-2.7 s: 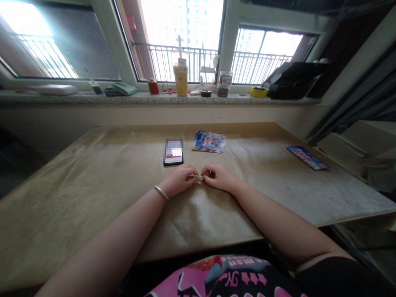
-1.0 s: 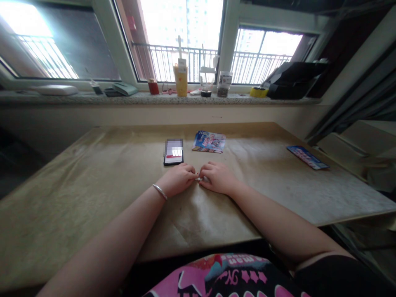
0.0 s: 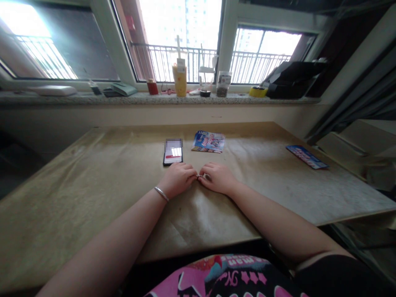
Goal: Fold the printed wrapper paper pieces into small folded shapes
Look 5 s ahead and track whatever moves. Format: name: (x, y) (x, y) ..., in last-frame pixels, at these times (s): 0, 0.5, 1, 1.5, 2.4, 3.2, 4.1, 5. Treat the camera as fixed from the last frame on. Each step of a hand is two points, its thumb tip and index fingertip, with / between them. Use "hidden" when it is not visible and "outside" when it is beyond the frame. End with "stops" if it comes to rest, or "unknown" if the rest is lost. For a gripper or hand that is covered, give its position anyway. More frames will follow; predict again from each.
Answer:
small red printed folded paper: (199, 177) (199, 177) (197, 170) (196, 173) (196, 169) (197, 168) (198, 169) (198, 173)
left hand: (196, 176)/(194, 178) (196, 176)/(193, 180) (193, 172)/(194, 169) (196, 173)/(197, 174) (198, 172)/(198, 176) (200, 173)/(200, 167) (199, 173)/(197, 176) (200, 175)/(199, 178)
right hand: (199, 179)/(201, 178) (200, 176)/(202, 179) (205, 171)/(206, 173) (201, 179)/(203, 181) (201, 176)/(202, 177) (202, 173)/(204, 175) (202, 173)/(202, 168) (201, 171)/(202, 168)

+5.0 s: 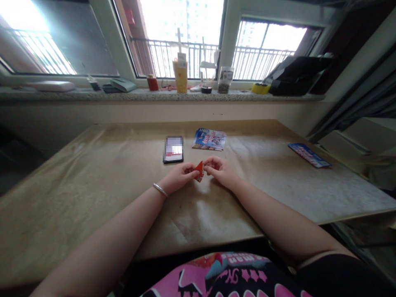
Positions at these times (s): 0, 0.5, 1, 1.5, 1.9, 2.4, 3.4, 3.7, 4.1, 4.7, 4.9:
left hand: (200, 173)/(200, 176) (201, 173)/(198, 176) (201, 169)/(201, 169) (203, 172)/(199, 167) (203, 171)/(200, 169) (204, 173)/(198, 172) (204, 173)/(199, 173) (203, 173)/(199, 174) (205, 176)/(201, 176) (203, 174)/(198, 177) (204, 173)/(198, 177)
right hand: (202, 168)/(202, 166) (201, 169)/(202, 166) (201, 168)/(203, 166) (201, 170)/(202, 165) (201, 169)/(202, 167) (202, 171)/(202, 166) (205, 173)/(203, 169) (205, 172)/(203, 172) stops

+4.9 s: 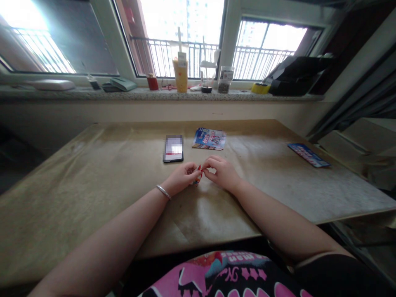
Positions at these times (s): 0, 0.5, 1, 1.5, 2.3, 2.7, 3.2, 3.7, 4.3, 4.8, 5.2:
left hand: (204, 173)/(197, 176) (203, 170)/(198, 174) (203, 169)/(200, 170) (201, 169)/(199, 169) (204, 168)/(199, 170) (203, 167)/(199, 171) (202, 166)/(199, 169) stops

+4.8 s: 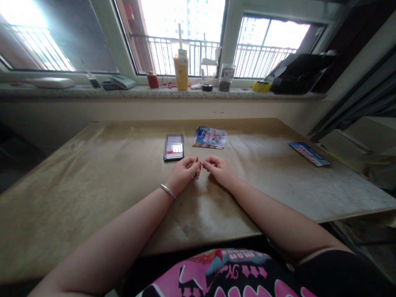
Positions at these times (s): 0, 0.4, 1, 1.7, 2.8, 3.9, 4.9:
small red printed folded paper: (199, 168) (199, 169) (199, 169) (201, 164) (198, 161) (199, 163) (199, 160)
left hand: (203, 163)/(200, 165) (204, 164)/(201, 165) (201, 164)/(199, 168) (204, 166)/(200, 163) (195, 162)/(195, 157) (195, 161)/(198, 158) (197, 159)/(195, 162)
right hand: (202, 163)/(204, 167) (200, 166)/(203, 168) (196, 170)/(200, 173) (199, 165)/(203, 166) (197, 161)/(198, 161) (201, 156)/(204, 160) (201, 158)/(201, 160)

